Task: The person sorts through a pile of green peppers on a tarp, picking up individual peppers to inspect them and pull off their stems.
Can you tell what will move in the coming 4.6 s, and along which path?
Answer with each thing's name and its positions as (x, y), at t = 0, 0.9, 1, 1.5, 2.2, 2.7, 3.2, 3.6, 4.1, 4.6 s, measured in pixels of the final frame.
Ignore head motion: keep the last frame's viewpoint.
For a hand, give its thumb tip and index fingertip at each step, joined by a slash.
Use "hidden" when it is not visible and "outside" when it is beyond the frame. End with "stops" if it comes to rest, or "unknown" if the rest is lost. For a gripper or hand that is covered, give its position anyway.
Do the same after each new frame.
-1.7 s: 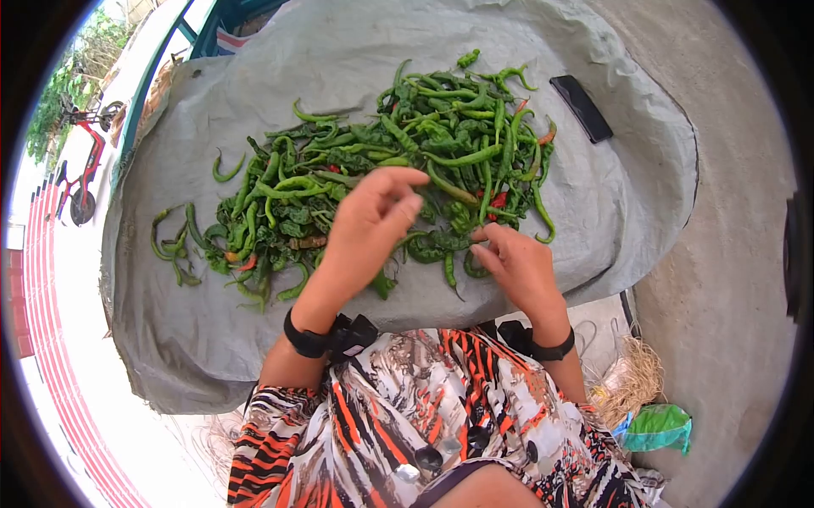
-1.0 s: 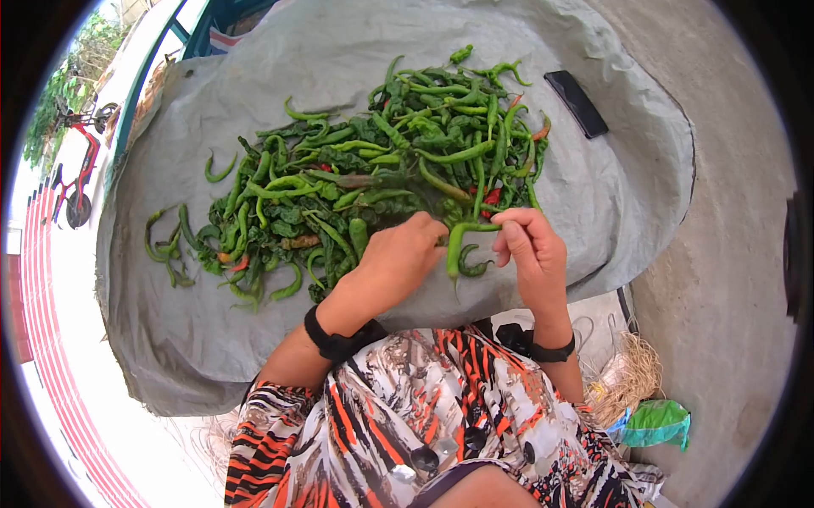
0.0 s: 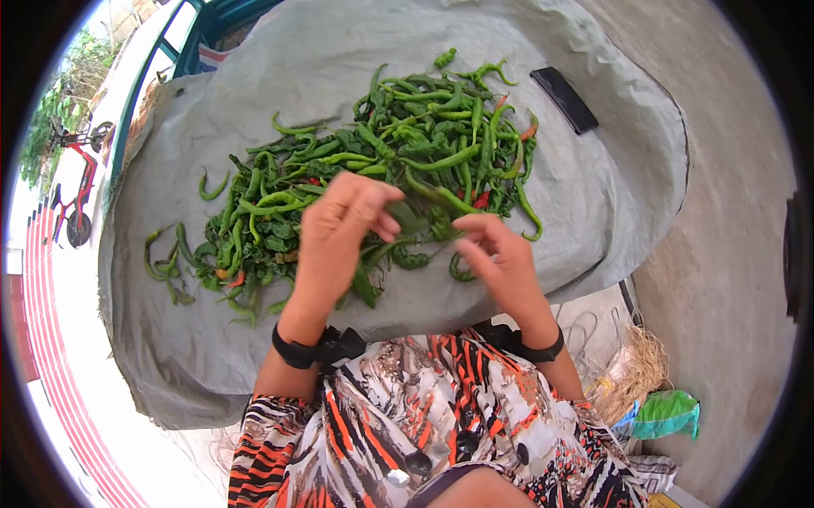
smooth curved green pepper: hidden hidden hidden hidden (412, 210) (302, 139) stops
curled dark green pepper: hidden hidden hidden hidden hidden hidden (437, 201) (419, 185) (367, 63) (367, 63)
left hand: (376, 196)/(390, 193) (400, 201)/(417, 204) (394, 200)/(412, 202) (277, 148)/(282, 134) (380, 201)/(395, 195) (320, 169)/(307, 141) (390, 199)/(398, 196) (346, 181)/(349, 212) (381, 207)/(384, 179) (371, 188)/(356, 149)
right hand: (458, 247)/(461, 225) (451, 240)/(453, 222) (449, 237)/(451, 215) (466, 168)/(458, 138) (441, 212)/(432, 197) (433, 163)/(428, 144) (441, 217)/(440, 195) (446, 217)/(443, 193) (438, 216)/(430, 188) (468, 255)/(468, 243)

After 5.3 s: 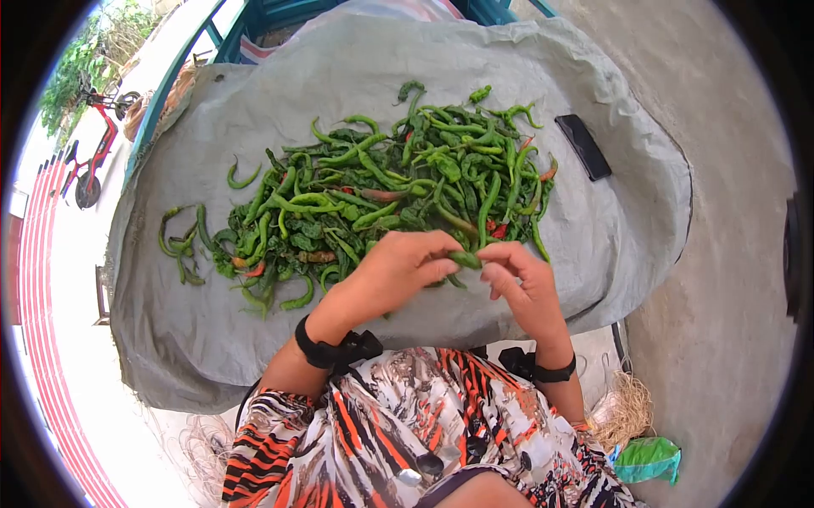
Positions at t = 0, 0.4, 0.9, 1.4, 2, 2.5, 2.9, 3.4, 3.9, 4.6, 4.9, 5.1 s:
long tapered green pepper: hidden hidden (446, 257) (420, 197) (394, 139) stops
wrinkled bright green pepper: hidden hidden hidden hidden hidden (445, 201) (482, 192) (410, 148) hidden hidden hidden hidden
left hand: (449, 269)/(457, 250) (410, 217)/(406, 182) (411, 201)/(432, 219) (321, 147)/(308, 130) (401, 197)/(409, 187) (425, 217)/(427, 200) (441, 218)/(443, 213) (368, 164)/(374, 165) (403, 197)/(408, 180) (361, 169)/(370, 160) (381, 189)/(387, 171) (399, 200)/(401, 181)
right hand: (484, 271)/(482, 254) (474, 247)/(474, 234) (474, 328)/(471, 323) (461, 216)/(463, 184) (452, 192)/(441, 167) (456, 217)/(454, 191) (489, 200)/(483, 180) (488, 186)/(490, 158) (475, 192)/(466, 173) (469, 190)/(467, 160) (462, 167)/(453, 152) (462, 170)/(460, 161)

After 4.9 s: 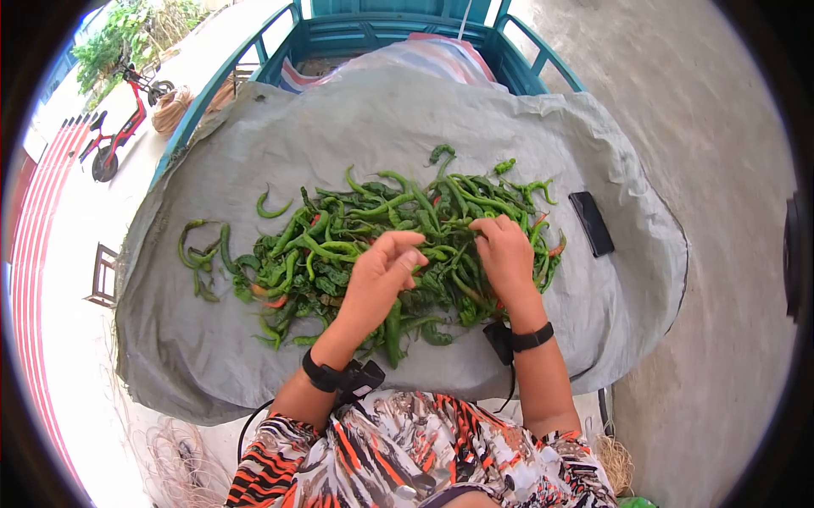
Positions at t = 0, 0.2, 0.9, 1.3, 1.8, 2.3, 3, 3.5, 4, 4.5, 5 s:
long slender green pepper: hidden hidden hidden hidden hidden hidden hidden hidden (435, 273) (422, 293) (463, 251)
thick smooth green pepper: hidden hidden hidden hidden hidden hidden hidden hidden (424, 289) (417, 316) (420, 264)
left hand: (414, 254)/(419, 237) (427, 266)/(431, 248) (425, 259)/(430, 253) (390, 243)/(371, 209) (426, 275)/(430, 251) (426, 274)/(426, 248) (396, 237)/(371, 205) (422, 272)/(415, 234) (397, 282)/(409, 280) (388, 314)/(397, 310) (400, 269)/(404, 260)
right hand: (483, 240)/(477, 225) (485, 246)/(485, 237) (467, 262)/(465, 245) (446, 236)/(445, 223) (460, 237)/(462, 216) (486, 226)/(485, 220) (482, 238)/(487, 217) (484, 247)/(484, 227) (464, 286)/(478, 256) (474, 273)/(459, 265) (518, 237)/(520, 227)

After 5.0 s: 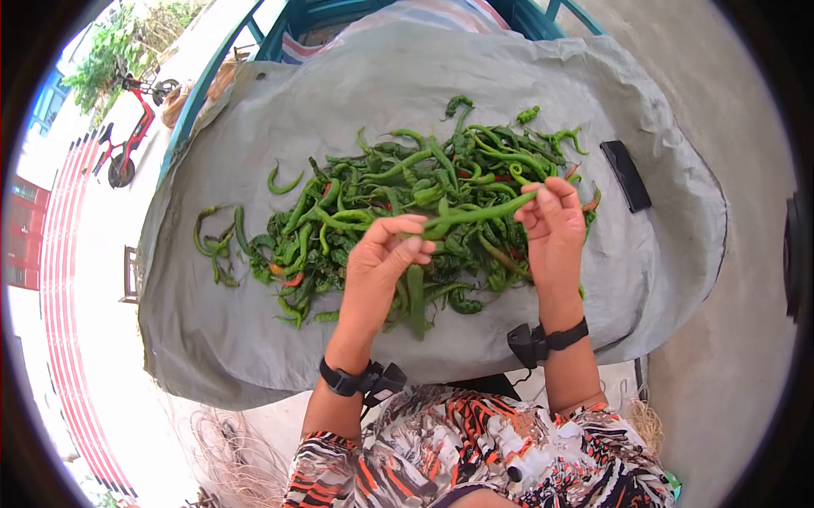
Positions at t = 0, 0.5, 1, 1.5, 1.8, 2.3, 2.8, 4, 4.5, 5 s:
long slender green pepper: (483, 212) (462, 146) (439, 163) hidden hidden hidden hidden hidden hidden hidden
thick smooth green pepper: (436, 230) (454, 199) (462, 210) (435, 166) hidden hidden hidden hidden hidden hidden
left hand: (414, 237)/(418, 226) (399, 190)/(408, 184) (414, 207)/(417, 199) (405, 196)/(402, 178) (413, 216)/(413, 169) (421, 233)/(439, 190) (436, 235)/(449, 217) (378, 198)/(371, 147) (391, 205)/(410, 166) (427, 215)/(443, 189)
right hand: (547, 192)/(549, 181) (534, 170)/(536, 153) (505, 208)/(498, 195) (520, 205)/(522, 198) (511, 210)/(518, 200) (528, 205)/(532, 190) (470, 243)/(474, 229) (496, 205)/(501, 187) (499, 207)/(508, 192) (482, 225)/(489, 215)

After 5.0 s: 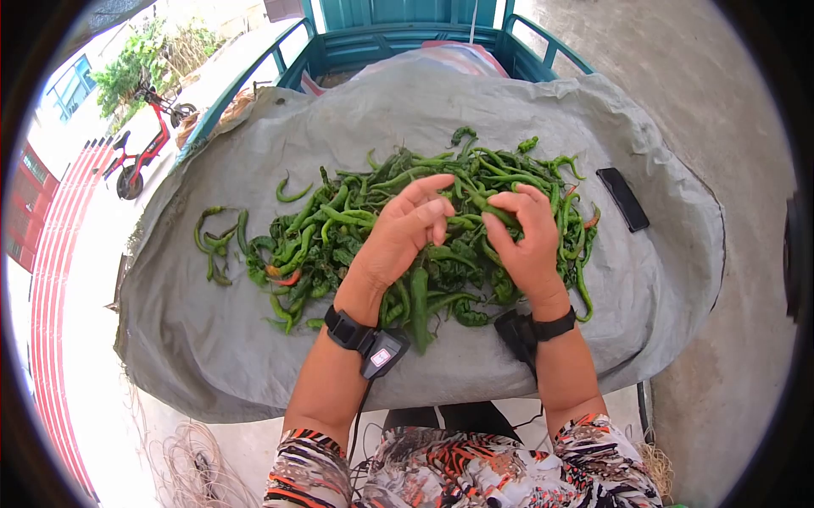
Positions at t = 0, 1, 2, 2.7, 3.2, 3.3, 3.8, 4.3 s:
long arched green pepper: (490, 210) (434, 153) hidden (402, 150) stops
slim light green pepper: hidden hidden hidden hidden hidden (498, 188) (469, 196) (372, 153)
left hand: (436, 199)/(452, 181) (362, 172)/(372, 152) (421, 185)/(447, 176) (374, 172)/(379, 141) (401, 181)/(419, 153) (416, 189)/(432, 160) (433, 199)/(447, 190) (415, 186)/(430, 157)
right hand: (490, 216)/(496, 201) (509, 206)/(510, 185) (490, 209)/(484, 195) (525, 205)/(536, 180) (515, 210)/(519, 195) (509, 197)/(512, 183) (494, 207)/(494, 191) (526, 212)/(539, 192)

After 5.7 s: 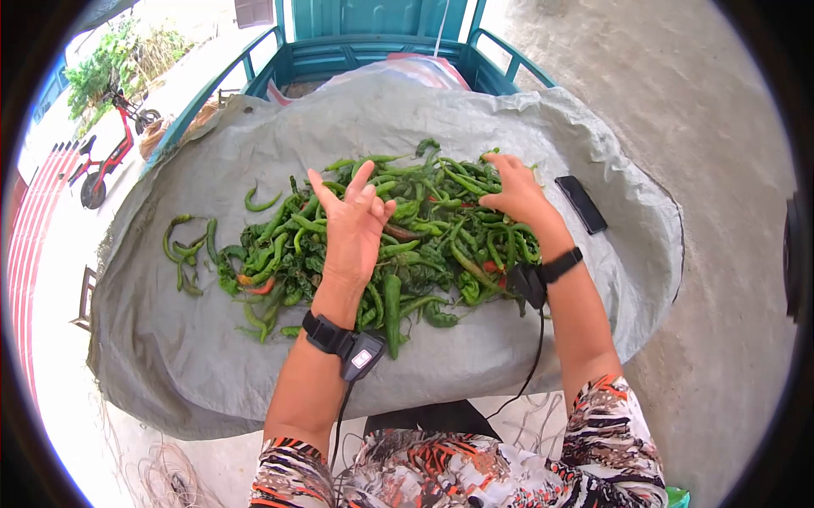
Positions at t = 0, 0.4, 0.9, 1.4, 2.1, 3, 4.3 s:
handful of green peppers: (471, 184) (460, 179) (471, 173) (461, 235) hidden hidden hidden
left hand: (367, 188)/(314, 172) (377, 193)/(336, 166) (376, 196)/(345, 166) (395, 202)/(347, 156) (429, 224)/(428, 210) (438, 235)/(437, 209) (403, 197)/(403, 193)
right hand: (486, 200)/(489, 158) (468, 206)/(460, 163) (487, 199)/(479, 160) (490, 259)/(481, 226) (507, 225)/(521, 199) (497, 183)/(505, 171) (512, 184)/(514, 186)

